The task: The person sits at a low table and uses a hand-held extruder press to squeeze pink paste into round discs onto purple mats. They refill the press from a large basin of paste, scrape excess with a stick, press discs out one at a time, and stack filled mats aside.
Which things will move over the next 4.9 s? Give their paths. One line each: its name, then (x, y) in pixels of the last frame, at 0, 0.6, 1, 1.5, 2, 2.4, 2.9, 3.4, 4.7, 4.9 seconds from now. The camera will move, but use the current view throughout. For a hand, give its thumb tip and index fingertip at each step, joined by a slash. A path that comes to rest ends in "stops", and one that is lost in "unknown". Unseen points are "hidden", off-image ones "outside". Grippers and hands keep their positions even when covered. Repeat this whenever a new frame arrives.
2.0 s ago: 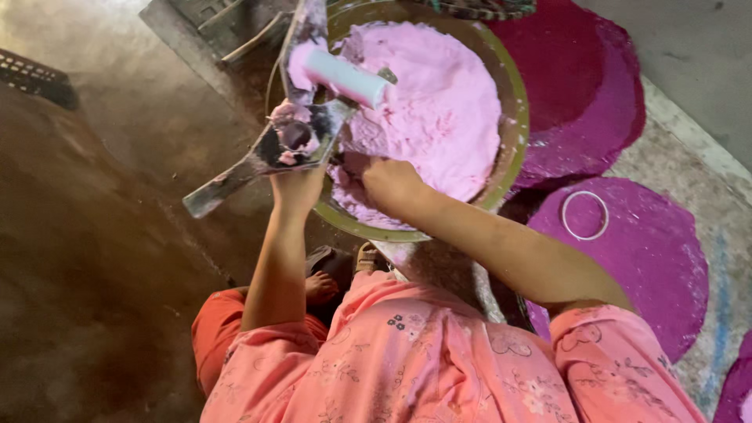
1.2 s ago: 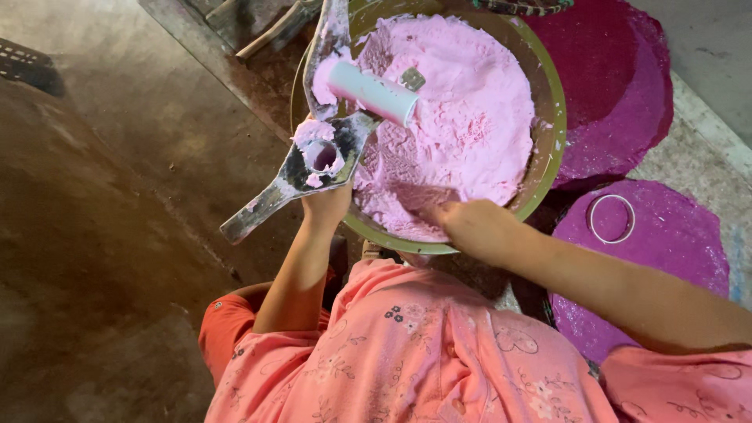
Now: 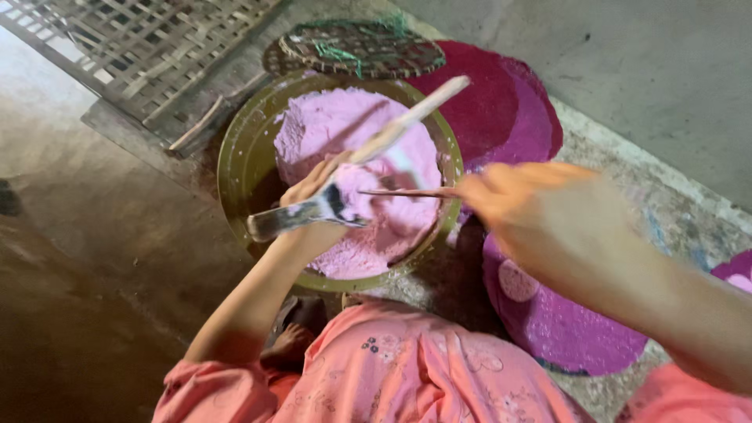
metal extruder press body with brass barrel: (338, 202) (340, 180) (354, 170) (363, 186) (335, 188) (355, 191) (349, 134) (393, 158) (573, 357) (579, 379)
press plunger with long handle: (388, 139) (379, 94) (358, 71) (402, 120) (379, 138) (405, 145) (381, 70) (428, 60) outside outside
flat scraping stick: (423, 193) (382, 164) (426, 183) (435, 189) (423, 189) (403, 195) (405, 175) (455, 180) (382, 224) (382, 224)
left hand: (362, 200)/(355, 160) (355, 166)/(351, 141) (360, 169)/(350, 137) (361, 170)/(348, 126) (359, 194)/(354, 157) (363, 195)/(364, 160) (370, 153)/(359, 109) (383, 146)/(386, 79) (589, 395)/(592, 363) (598, 398)/(592, 379)
right hand: (483, 204)/(479, 198) (436, 219)/(411, 171) (430, 195)/(422, 171) (436, 196)/(439, 199) (478, 200)/(465, 186) (429, 215)/(428, 203) (435, 214)/(425, 185) (466, 193)/(447, 177) outside outside

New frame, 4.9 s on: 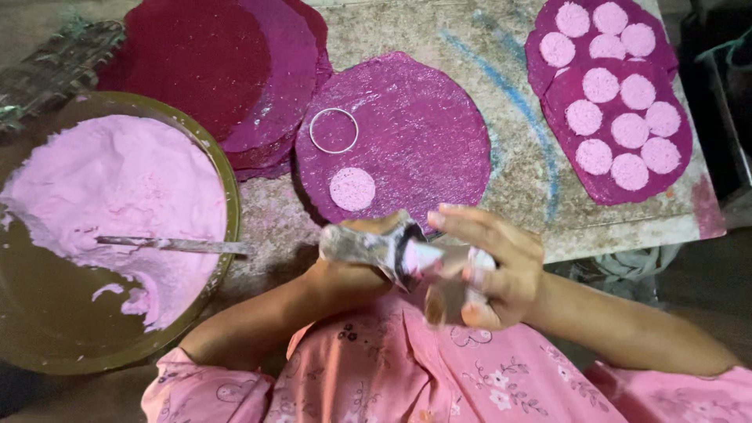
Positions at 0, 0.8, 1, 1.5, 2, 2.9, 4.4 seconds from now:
metal extruder press body with brass barrel: (402, 253) (535, 129) (532, 133) (505, 140) (455, 151) (371, 164) (367, 159)
press plunger with long handle: (458, 270) (600, 167) (595, 170) (569, 168) (508, 161) (390, 128) (382, 132)
thin white ring mold: (334, 130) (334, 130) (348, 156) (359, 178) (367, 181) (357, 180) (357, 180)
round purple mat on tray: (394, 143) (397, 149) (408, 147) (398, 140) stops
left hand: (422, 258)/(415, 243) (306, 146)/(296, 131) (342, 188)/(323, 162) (374, 203)/(374, 197) (389, 187)/(373, 155) (270, 122)/(281, 100) (272, 99)/(289, 93)
right hand: (457, 298)/(458, 258) (523, 229)/(510, 181) (520, 230)/(511, 181) (505, 234)/(491, 189) (487, 236)/(469, 188) (437, 138)/(444, 149) (416, 149)/(434, 180)

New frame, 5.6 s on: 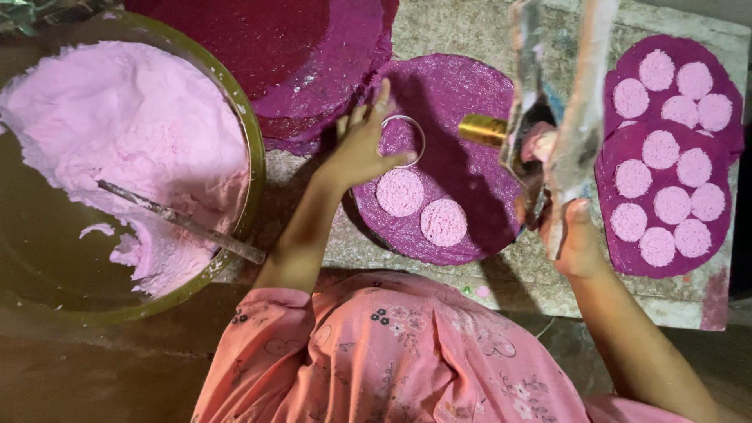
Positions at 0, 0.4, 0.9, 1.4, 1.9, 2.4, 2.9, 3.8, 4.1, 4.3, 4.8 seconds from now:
metal extruder press body with brass barrel: (526, 139) (430, 150) (411, 142) (395, 132) (407, 125) (421, 107) (573, 168) (361, 372) (109, 260) (131, 278) (2, 274)
press plunger with long handle: (570, 147) (460, 123) (432, 117) (412, 108) (426, 101) (452, 102) (605, 168) (401, 399) (342, 346) (218, 236) outside
flat scraping stick: (182, 221) (182, 221) (182, 221) (182, 221) (182, 221) (182, 221) (182, 221) (182, 221) (182, 221) (173, 207) (152, 174)
thin white ring mold: (399, 141) (398, 143) (398, 143) (398, 143) (398, 143) (398, 143) (407, 116) (425, 94) stops
left hand: (411, 160)/(383, 78) (318, 40)/(367, 59) (311, 53)/(343, 74) (292, 26)/(324, 56) (317, 21)/(344, 47) (353, 63)/(369, 55) (423, 140)/(384, 77) (359, 367)/(365, 345) (161, 302)/(181, 257) (130, 307)/(172, 271) (49, 255)/(15, 251)
right hand: (588, 209)/(541, 175) (492, 152)/(486, 197) (463, 132)/(477, 171) (439, 129)/(440, 141) (454, 116)/(455, 130) (482, 133)/(466, 136) (606, 221)/(553, 213) (444, 409)/(445, 348) (381, 344)/(380, 289) (246, 170)/(213, 181) (192, 177)/(197, 163)

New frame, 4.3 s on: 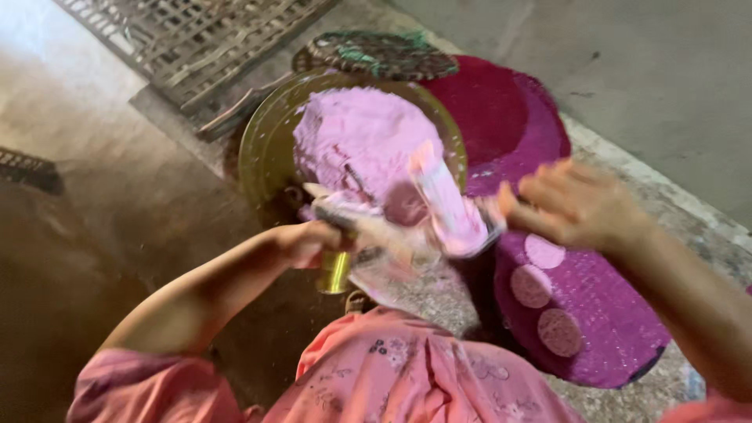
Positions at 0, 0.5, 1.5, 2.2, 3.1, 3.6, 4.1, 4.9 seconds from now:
metal extruder press body with brass barrel: (353, 229) (266, 185) (266, 187) (307, 182) (329, 182) (315, 182) (300, 174) (329, 183)
press plunger with long handle: (461, 229) (282, 134) (274, 134) (352, 127) (384, 138) (369, 131) (348, 118) (384, 142)
flat scraping stick: (383, 203) (379, 176) (334, 225) (363, 158) (399, 176) (387, 165) (369, 162) (401, 177)
left hand: (344, 247)/(373, 240) (295, 189)/(285, 176) (294, 185)/(277, 162) (344, 187)/(336, 174) (346, 191)/(349, 152) (339, 182)/(342, 148) (312, 170)/(310, 125) (356, 193)/(355, 150)
right hand: (511, 199)/(495, 194) (409, 191)/(414, 185) (360, 235)/(343, 223) (384, 171)/(381, 163) (368, 189)/(372, 185) (399, 184)/(389, 173) (436, 180)/(419, 168) (367, 185)/(363, 176)

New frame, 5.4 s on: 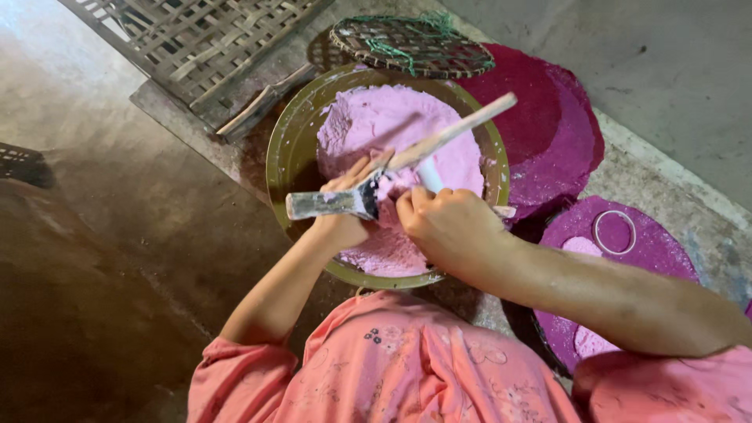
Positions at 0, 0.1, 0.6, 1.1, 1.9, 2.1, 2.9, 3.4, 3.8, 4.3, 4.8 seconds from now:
metal extruder press body with brass barrel: (370, 197) (356, 198) (334, 145) (321, 132) (463, 278) (532, 334) outside (744, 348) (729, 343) (711, 338) (667, 319)
press plunger with long handle: (423, 150) (406, 150) (347, 87) (319, 77) (629, 337) (620, 381) outside outside outside outside (733, 365)
flat scraping stick: (458, 209) (451, 207) (386, 210) (383, 209) (389, 226) stops
thin white ring mold: (615, 233) (615, 233) (615, 233) (615, 233) (615, 233) (615, 233) (615, 233) (563, 261) (567, 272) (584, 276) (584, 276)
round purple mat on tray: (617, 288) (617, 288) (617, 288) (617, 288) (617, 288) (617, 288) (610, 294) (608, 291) (618, 289) (609, 288) (632, 286)
left hand: (377, 204)/(390, 162) (374, 193)/(378, 159) (344, 146)/(333, 118) (331, 141)/(291, 97) (474, 307)/(474, 287) (538, 352)/(555, 333) (573, 214)/(577, 197) (525, 297)/(515, 244) (537, 316)/(554, 266) (538, 317)/(518, 293) (585, 260)/(550, 212)
right hand: (427, 222)/(422, 208) (444, 220)/(438, 207) (413, 224)/(397, 202) (402, 224)/(379, 199) (613, 351)/(618, 305) (611, 390)/(628, 364) outside/(714, 407) outside/(697, 378) outside/(688, 371) outside/(685, 370) (714, 403)/(642, 362)

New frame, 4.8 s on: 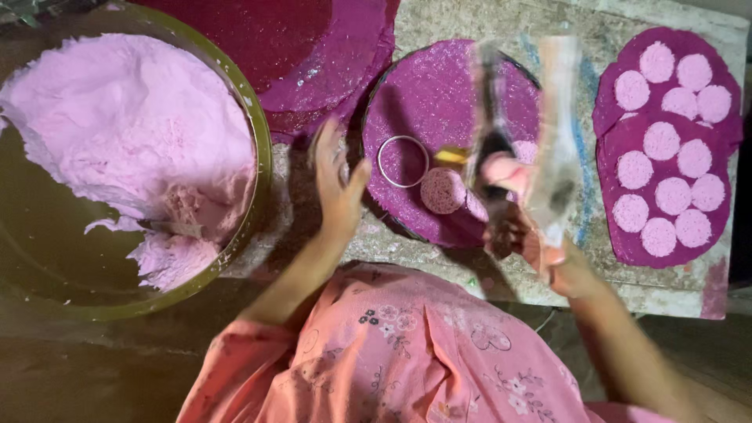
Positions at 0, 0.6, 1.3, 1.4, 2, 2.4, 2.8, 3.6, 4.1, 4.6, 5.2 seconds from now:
metal extruder press body with brass barrel: (488, 165) (443, 155) (429, 149) (428, 139) (426, 146) (422, 133) (465, 105) (498, 114) (412, 93) (424, 83) (425, 83)
press plunger with long handle: (550, 182) (500, 125) (461, 127) (459, 120) (455, 125) (447, 117) (516, 111) (543, 112) (434, 69) (446, 63) (444, 63)
thin white ring mold: (403, 161) (403, 161) (403, 161) (403, 161) (403, 161) (403, 161) (403, 161) (412, 105) stops
left hand: (370, 155)/(326, 112) (373, 69)/(386, 46) (356, 53)/(370, 52) (357, 35)/(372, 37) (349, 41)/(368, 47) (344, 28)/(365, 34) (406, 140)/(400, 89) (445, 98)/(431, 54) outside/(346, 10) outside/(362, 7) outside/(363, 8)
right hand: (532, 235)/(489, 213) (545, 154)/(512, 177) (488, 147)/(486, 188) (490, 143)/(481, 168) (484, 145)/(484, 195) (475, 138)/(468, 162) (537, 155)/(493, 149) (565, 149)/(509, 159) (466, 85)/(475, 131) (468, 77)/(480, 99) (466, 78)/(474, 98)

